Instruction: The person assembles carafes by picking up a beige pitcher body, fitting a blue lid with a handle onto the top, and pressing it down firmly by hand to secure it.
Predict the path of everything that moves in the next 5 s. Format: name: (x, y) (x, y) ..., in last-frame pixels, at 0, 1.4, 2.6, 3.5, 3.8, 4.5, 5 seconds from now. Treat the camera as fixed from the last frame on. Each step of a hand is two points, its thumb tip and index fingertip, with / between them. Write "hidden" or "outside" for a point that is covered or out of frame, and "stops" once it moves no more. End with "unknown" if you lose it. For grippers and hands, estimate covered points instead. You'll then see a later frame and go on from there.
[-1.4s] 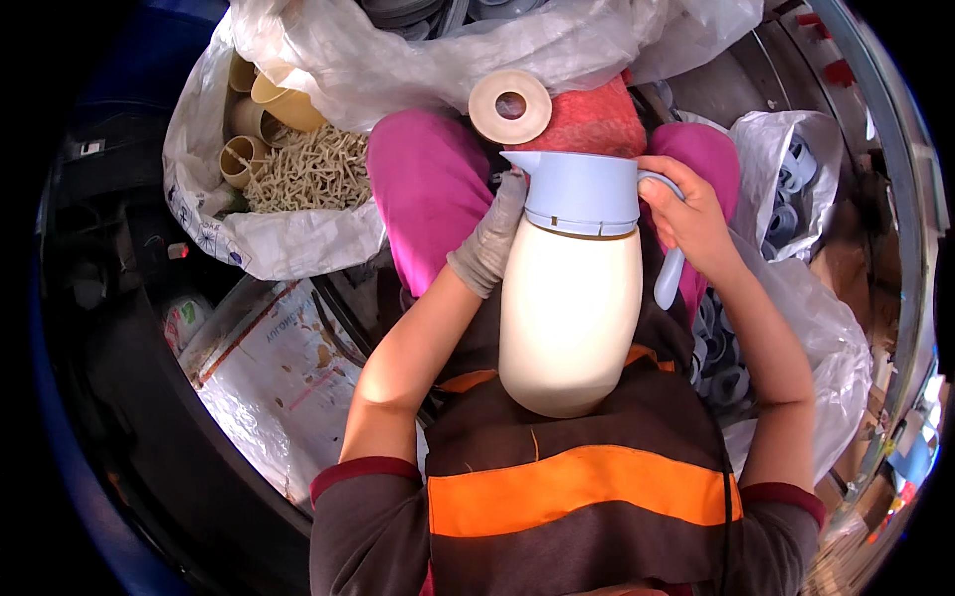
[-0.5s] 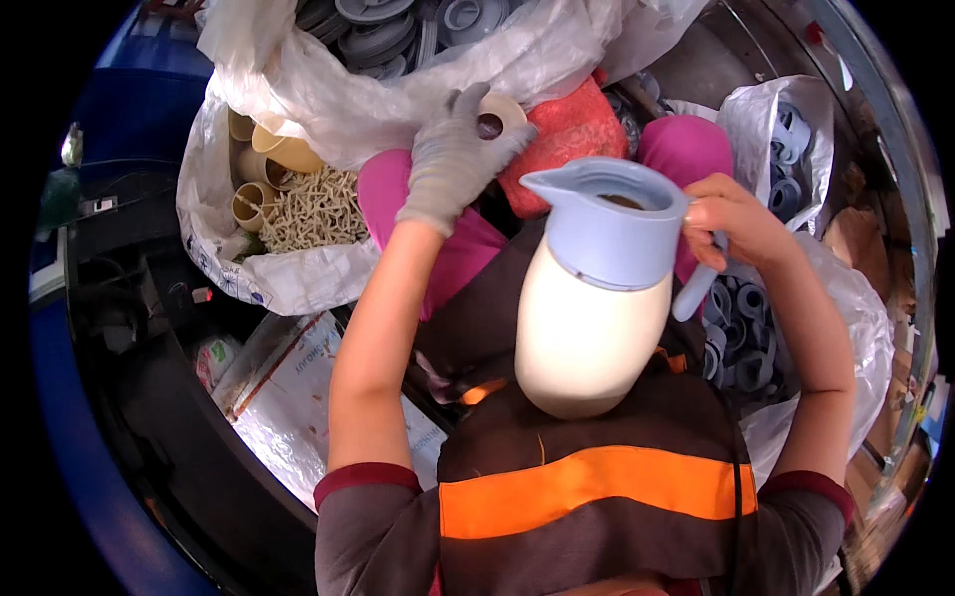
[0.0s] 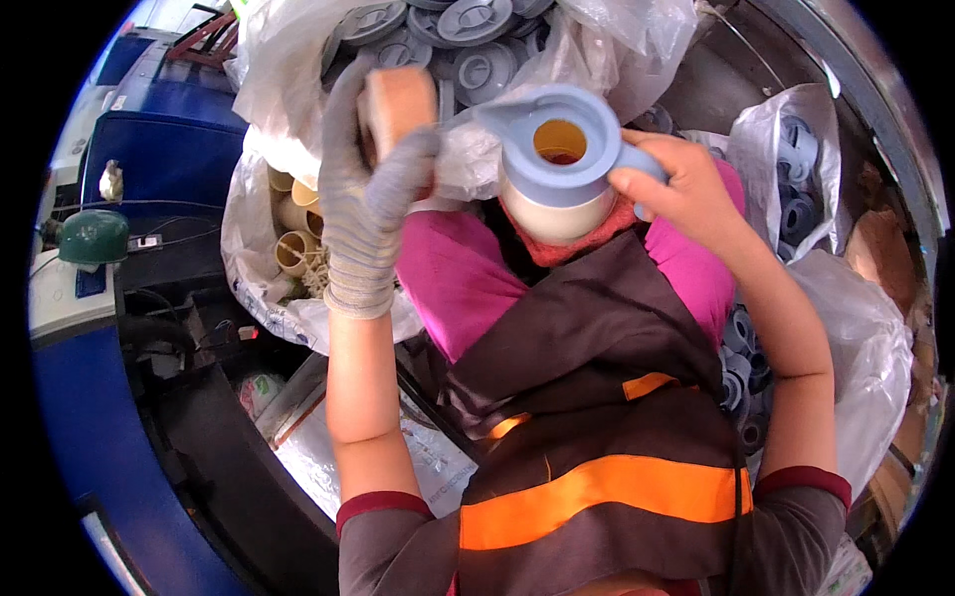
beige pitcher body: (555, 209) (600, 228) (463, 263) (479, 239) (503, 302) hidden hidden
blue spouted lid with handle: (561, 145) (586, 130) (332, 271) (316, 300) (357, 301) hidden hidden
round blue-grey base cap: hidden hidden (476, 35) (575, 195) (618, 305) hidden hidden
tape-wrapped cream ring tool: (400, 122) (455, 105) (499, 181) stops
left hand: (430, 135)/(371, 73) (490, 92)/(463, 63) (334, 297)/(365, 274) (307, 319)/(334, 269) (348, 317)/(354, 252) (530, 252)/(537, 252) (508, 241)/(522, 243)
right hand: (618, 179)/(607, 151) (663, 176)/(663, 162) (477, 38)/(479, 16) (532, 189)/(520, 199) (575, 174)/(565, 194) unknown

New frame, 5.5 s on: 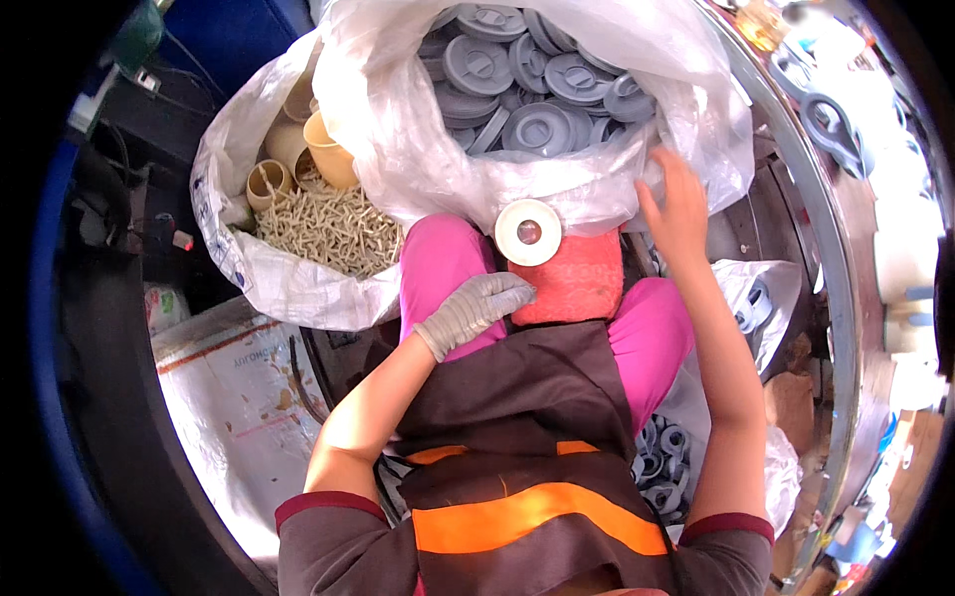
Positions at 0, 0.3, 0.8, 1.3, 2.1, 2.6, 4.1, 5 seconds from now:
large plastic bag of round caps: (530, 97) (543, 97) (537, 101) (545, 160) stops
beige pitcher body: hidden hidden hidden (177, 373) (177, 373) (364, 542) (452, 358) (507, 404)
beige plastic sprue: hidden hidden hidden hidden hidden hidden (458, 323) (515, 311)
left hand: (525, 297)/(532, 299) (539, 301)/(555, 299) (511, 249)/(549, 263) (399, 228)/(425, 222) (326, 417)/(318, 420) (390, 507)/(375, 507) (473, 404)/(433, 391) (532, 385)/(521, 370)
right hand: (641, 184)/(658, 152) (676, 109)/(700, 94) (699, 86)/(707, 94) (558, 257)/(559, 251) (468, 355)/(473, 350) (540, 346)/(544, 329) (491, 445)/(488, 385) (546, 386)/(546, 359)

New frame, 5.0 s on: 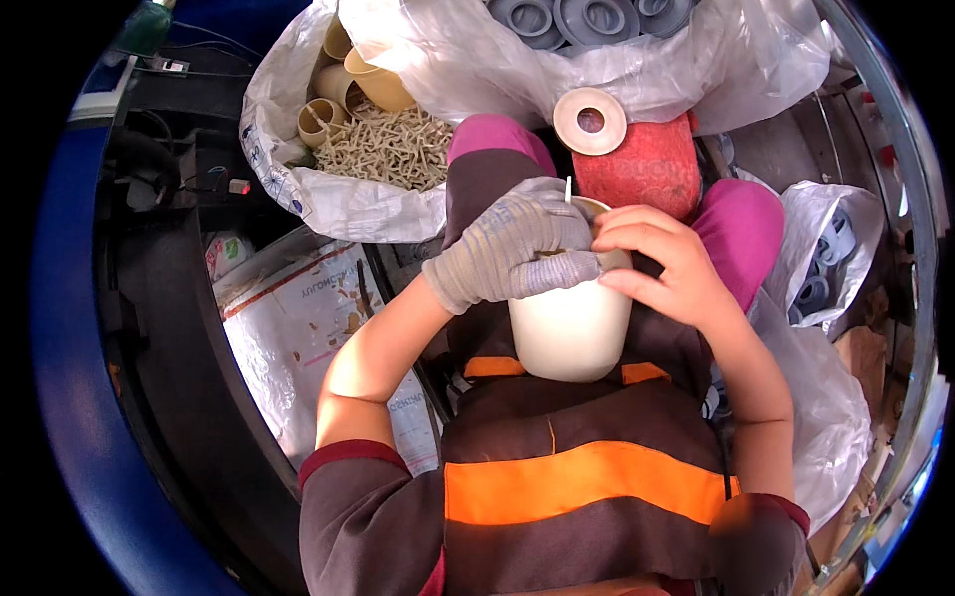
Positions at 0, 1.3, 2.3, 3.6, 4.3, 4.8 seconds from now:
tape-wrapped cream ring tool: (589, 121) (589, 121) (589, 121) (589, 121) (576, 90) (742, 100)
beige pitcher body: (569, 305) (567, 306) (603, 316) (600, 342) (660, 175) (650, 207)
blue spouted lid with handle: hidden (727, 392) (667, 181) (639, 236) (769, 123) (731, 193)
left hand: (590, 274)/(579, 260) (609, 208)/(632, 219) (601, 177)/(640, 184) (627, 251)/(645, 220) (598, 98)/(563, 61) (730, 153)/(759, 66)
right hand: (609, 279)/(607, 247) (740, 362)/(741, 375) (741, 208)/(724, 185) (697, 251)/(686, 247) (813, 199)/(794, 188) (704, 195)/(716, 160)

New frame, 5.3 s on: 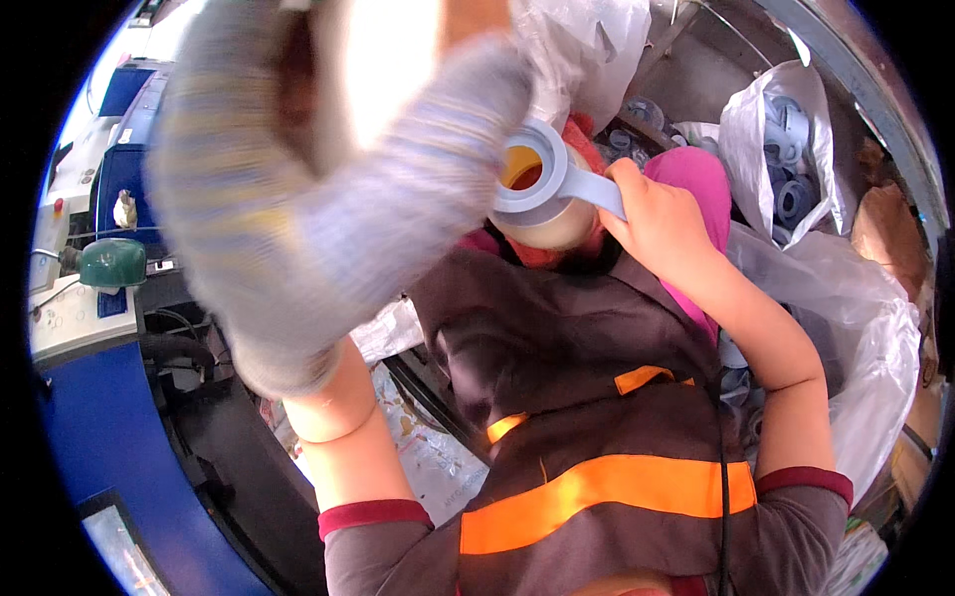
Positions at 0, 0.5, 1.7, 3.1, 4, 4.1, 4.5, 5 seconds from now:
tape-wrapped cream ring tool: (395, 72) (496, 116) (453, 200) (453, 200) (453, 200) (453, 200) (459, 208) (461, 209)
beige pitcher body: (546, 225) (542, 233) (423, 269) (428, 258) (513, 274) (548, 289) (843, 57) hidden
blue spouted lid with handle: (530, 168) (531, 174) (349, 309) (365, 318) (394, 290) (420, 274) hidden hidden
round blue-grey base cap: hidden hidden (425, 72) (493, 206) (628, 268) (665, 312) hidden hidden
left hand: (470, 87)/outside (524, 129)/(482, 60) (325, 300)/(353, 280) (338, 310)/(363, 286) (368, 273)/(399, 246) (392, 253)/(426, 220) (462, 196)/(458, 164) (458, 221)/(457, 183)
right hand: (602, 211)/(615, 179) (602, 214)/(610, 180) (434, 109)/(448, 91) (499, 235)/(476, 173) (528, 153)/(504, 123) (528, 217)/(513, 160) unknown

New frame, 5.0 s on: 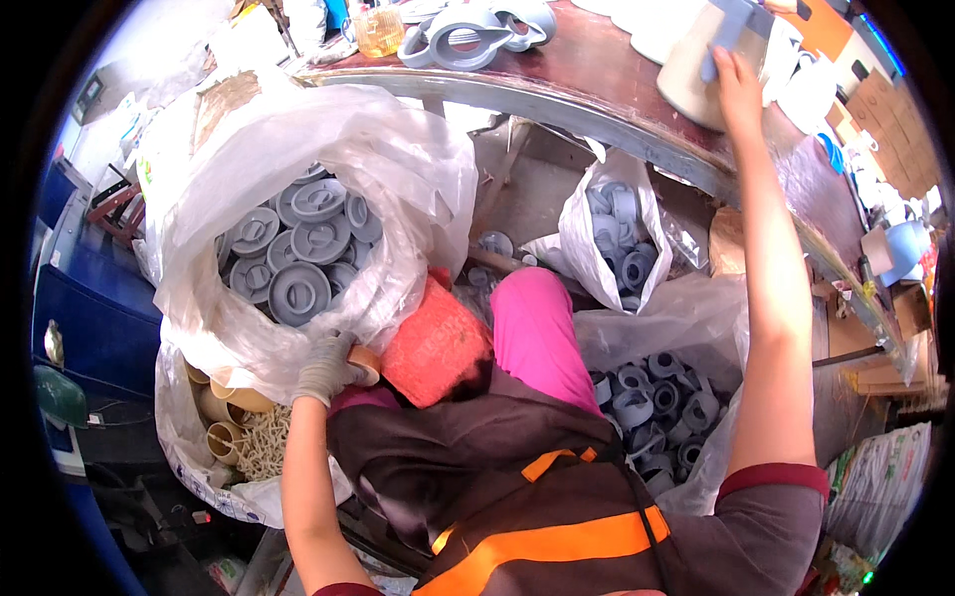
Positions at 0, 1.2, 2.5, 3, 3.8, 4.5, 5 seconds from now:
tape-wrapped cream ring tool: (360, 365) (403, 335) stops
beige pitcher body: (701, 77) (661, 9) hidden hidden hidden hidden hidden
beige pitcher body: hidden hidden (295, 542) (315, 490) (351, 358) (391, 442) (427, 480)
beige plastic sprue: hidden hidden (304, 553) (283, 499) (302, 451) (328, 394) (394, 440)
left hand: (360, 376)/(352, 343) (383, 338)/(375, 334) (284, 554)/(272, 551) (257, 524)/(242, 506) (343, 412)/(327, 402) (329, 429)/(322, 413) (440, 464)/(416, 440)
right hand: (713, 55)/(712, 52) (632, 53)/(645, 31) (465, 311)/(455, 306) (353, 455)/(338, 437) (454, 445)/(446, 445) (464, 316)/(444, 299) (443, 449)/(433, 430)

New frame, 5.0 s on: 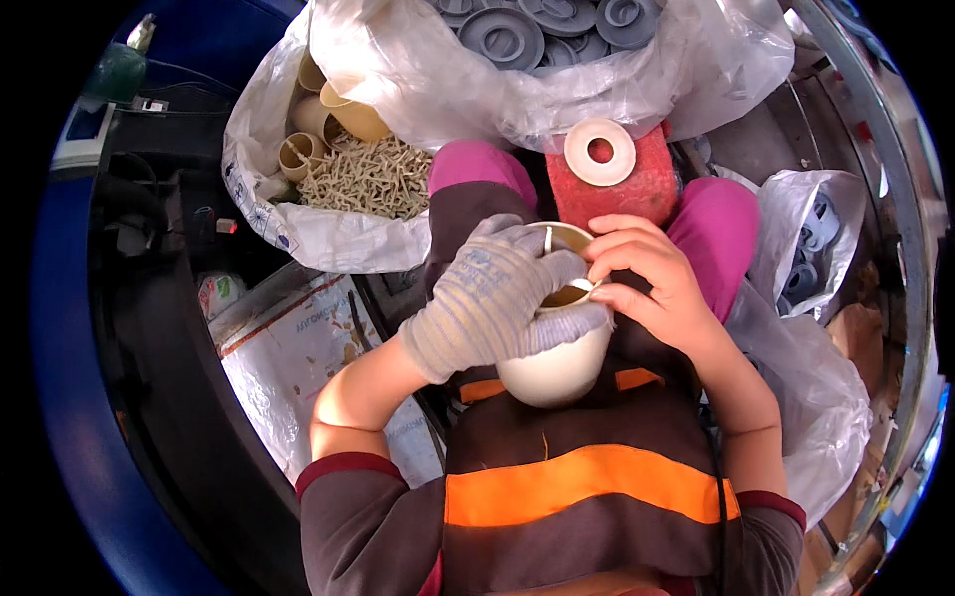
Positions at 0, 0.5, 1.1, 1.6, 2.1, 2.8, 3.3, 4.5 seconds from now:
beige pitcher body: (555, 328) (567, 306) (584, 310) (593, 321) (629, 331) (596, 327) (590, 319) (594, 351)
blue spouted lid with handle: hidden hidden hidden hidden (765, 374) (668, 187) (653, 187) (616, 240)
left hand: (589, 321)/(581, 275) (466, 189)/(465, 155) (584, 224)/(579, 232) (572, 224)/(583, 234) (660, 240)/(677, 232) (635, 222)/(658, 220) (602, 228)/(626, 218) (584, 241)/(616, 223)
right hand: (597, 305)/(603, 276) (619, 269)/(626, 257) (761, 300)/(750, 285) (713, 395)/(713, 397) (791, 327)/(776, 328) (684, 262)/(686, 230) (717, 198)/(691, 196) (668, 234)/(659, 221)

